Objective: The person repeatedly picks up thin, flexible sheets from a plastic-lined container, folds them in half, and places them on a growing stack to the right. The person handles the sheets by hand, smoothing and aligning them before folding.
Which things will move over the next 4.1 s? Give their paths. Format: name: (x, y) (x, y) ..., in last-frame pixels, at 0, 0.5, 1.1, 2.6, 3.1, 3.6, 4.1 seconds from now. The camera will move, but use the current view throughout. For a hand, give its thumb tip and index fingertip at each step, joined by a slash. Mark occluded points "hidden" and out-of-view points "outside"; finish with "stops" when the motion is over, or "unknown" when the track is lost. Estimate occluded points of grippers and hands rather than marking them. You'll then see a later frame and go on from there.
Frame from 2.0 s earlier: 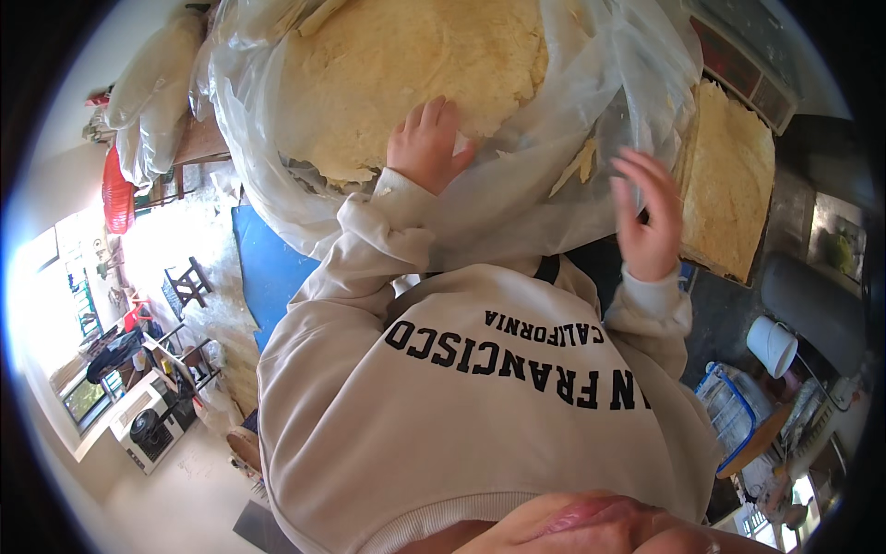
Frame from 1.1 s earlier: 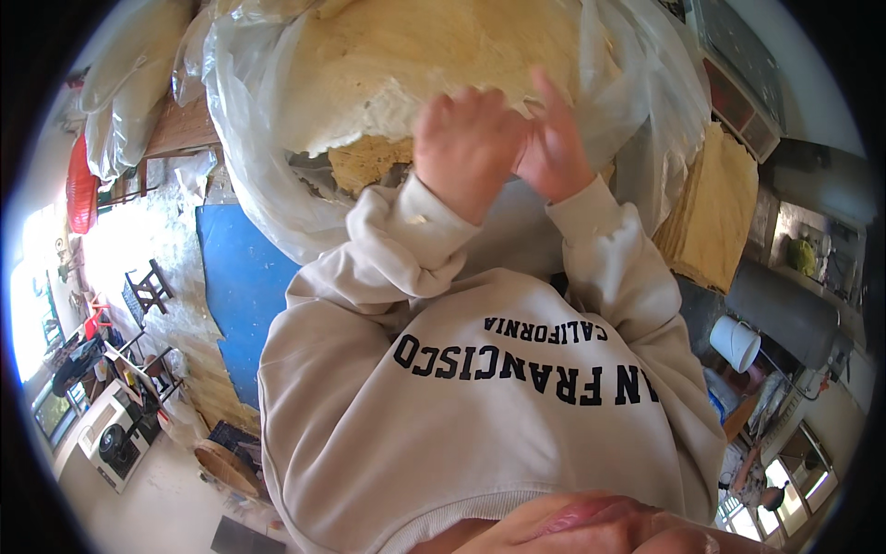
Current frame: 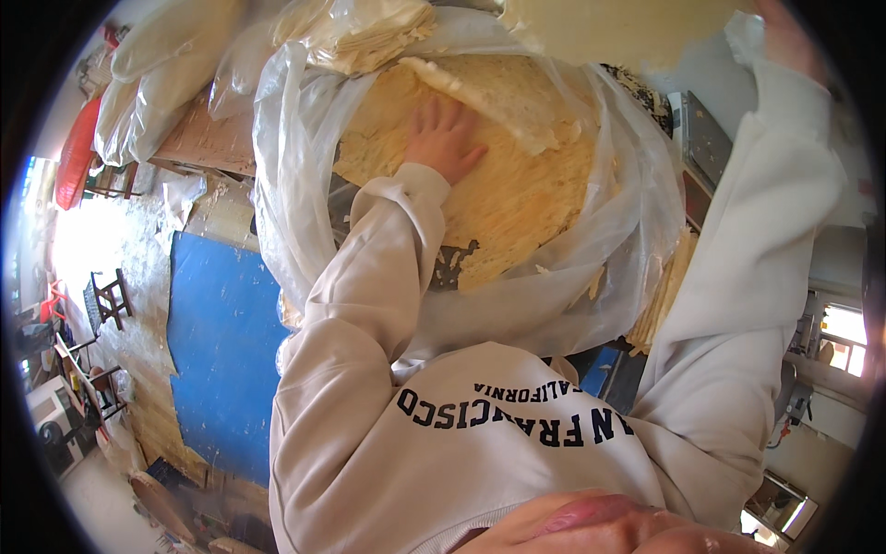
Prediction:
thin pale yellow round sheet: (572, 91) (722, 172) (492, 212) (488, 188) (496, 188) (503, 184) (496, 185)
left hand: (482, 146)/(471, 104) (548, 62)/(540, 24) (400, 263)/(392, 232) (500, 229)/(510, 193) (497, 228)/(506, 189) (497, 226)/(500, 185) (493, 221)/(499, 181)

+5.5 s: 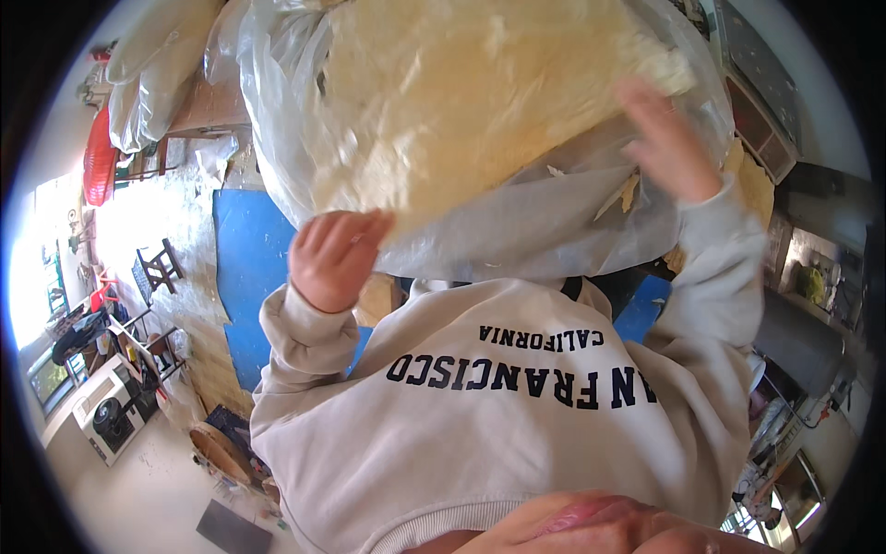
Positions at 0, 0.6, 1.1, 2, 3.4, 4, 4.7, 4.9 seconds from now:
thin pale yellow round sheet: (464, 100) (492, 92) (511, 103) (492, 101) (563, 78) (741, 226) stops
speckled yellow sheet with torn edges: hidden hidden (418, 34) (418, 34) (418, 34) (418, 34) (479, 86) (478, 79)
left hand: (365, 235)/(388, 216) (414, 75)/(414, 99) (488, 139)/(452, 81) (435, 135)/(425, 107) (488, 43)/(507, 43) (717, 203)/(721, 199) outside outside
right hand: (634, 134)/(611, 81) (477, 189)/(464, 177) (527, 160)/(500, 156) (519, 162)/(512, 115) (581, 122)/(583, 105) (727, 287)/(731, 268) (647, 234)/(652, 223) (587, 202)/(589, 175)

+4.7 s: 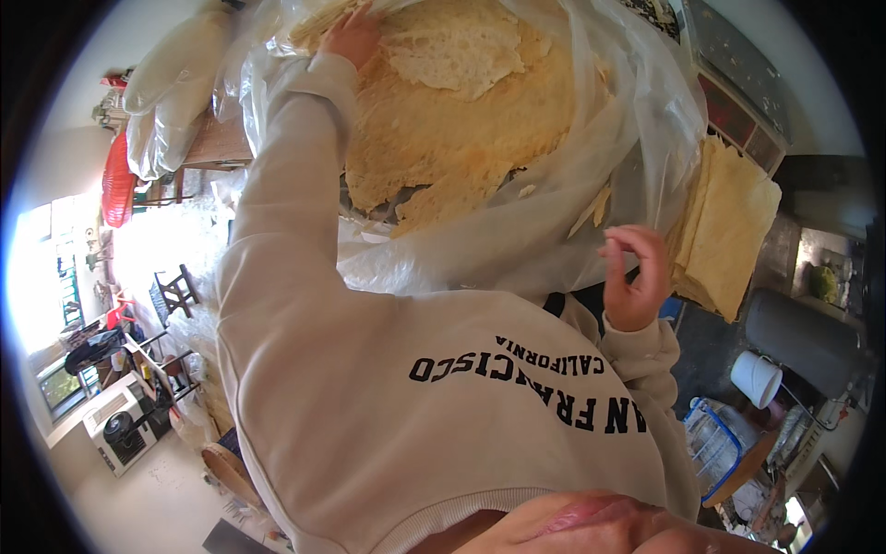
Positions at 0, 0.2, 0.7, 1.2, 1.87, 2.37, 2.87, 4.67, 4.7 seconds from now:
speckled yellow sheet with torn edges: (457, 118) (445, 112) (408, 118) (405, 117) (702, 151) (780, 205) (518, 12) (502, 97) (503, 97)
left hand: (367, 40)/(387, 19) (402, 29)/(405, 22) (421, 50)/(429, 56) (448, 84)/(441, 95) (431, 130)/(431, 108) (502, 190)/(501, 129) (456, 25)/(469, 15) (393, 100)/(383, 84) (386, 97)/(374, 84)
right hand: (616, 242)/(619, 231) (551, 217)/(550, 191) (576, 97)/(551, 92) (410, 144)/(434, 113) (744, 112)/(751, 75) unknown

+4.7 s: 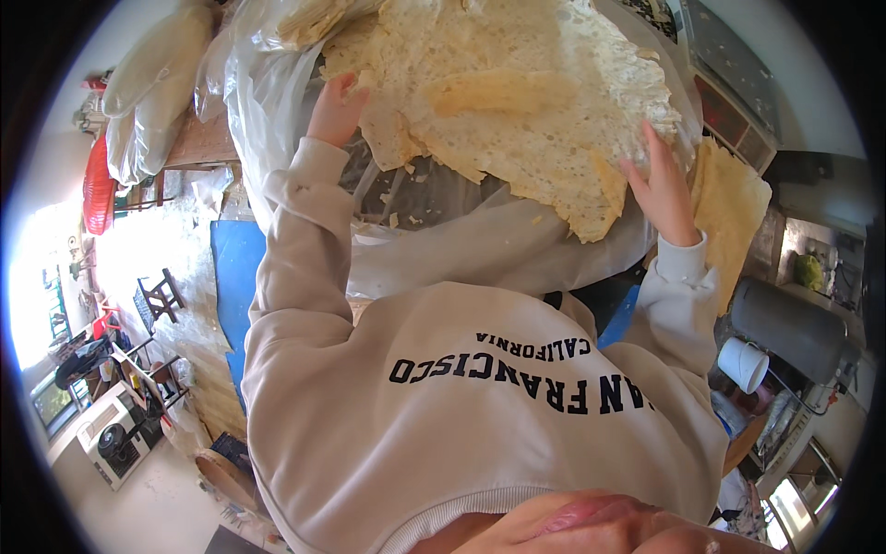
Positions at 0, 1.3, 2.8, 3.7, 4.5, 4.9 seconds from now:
speckled yellow sheet with torn edges: (512, 100) (456, 147) (470, 110) (454, 118) (470, 136) (474, 142)
left hand: (377, 93)/(364, 79) (324, 218)/(326, 185) (349, 137)/(337, 108) (432, 158)/(418, 108) (360, 237)/(366, 216) (426, 114)/(420, 126)
right hand: (624, 158)/(644, 118) (548, 86)/(556, 57) (596, 158)/(607, 147) (513, 83)/(511, 82) (428, 206)/(429, 163) (407, 221)/(402, 184)

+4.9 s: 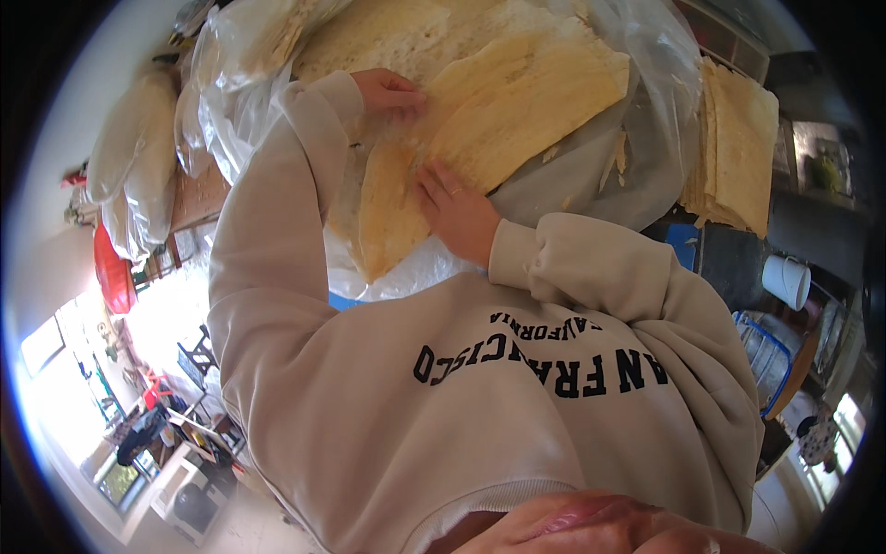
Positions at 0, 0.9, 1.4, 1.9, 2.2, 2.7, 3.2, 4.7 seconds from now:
speckled yellow sheet with torn edges: (478, 118) (496, 107) (486, 103) (463, 111) (549, 66) (552, 67) (516, 66) (698, 130)
left hand: (421, 103)/(418, 117) (491, 131)/(459, 81) (427, 85)/(396, 62) (389, 108)/(388, 86) (513, 36)/(513, 2) (529, 66)/(507, 24) (494, 87)/(526, 83) (725, 211)/(738, 172)
right hand: (433, 215)/(418, 180) (507, 181)/(501, 183) (517, 148)/(511, 102) (505, 153)/(488, 118) (569, 103)/(551, 90) (576, 97)/(550, 87) (559, 124)/(542, 132) (749, 219)/(758, 203)

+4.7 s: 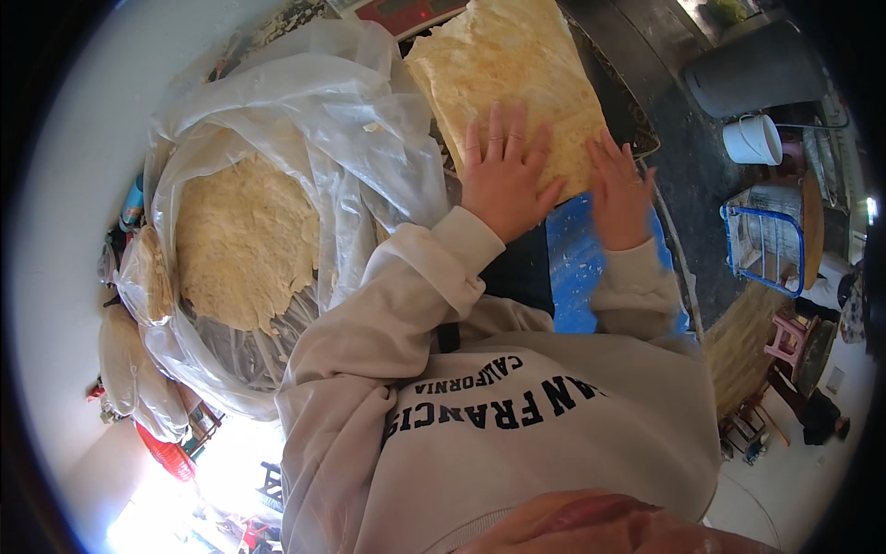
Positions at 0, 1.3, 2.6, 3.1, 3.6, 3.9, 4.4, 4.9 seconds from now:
speckled yellow sheet with torn edges: (509, 97) (538, 101) (243, 337) (243, 337) (243, 337) (243, 337) (243, 337) hidden
thin cream round sheet: (246, 242) (246, 242) (183, 204) (338, 186) (352, 214) (343, 232) (311, 203) (324, 207)
left hand: (560, 180)/(547, 123) (486, 174)/(483, 147) unknown
right hand: (602, 161)/(603, 133) (577, 37)/(567, 37) (53, 300)/(48, 261) (277, 75)/(285, 64) (403, 122)/(361, 122) (394, 168)/(355, 178) (299, 144)/(327, 120) (329, 155)/(339, 131)

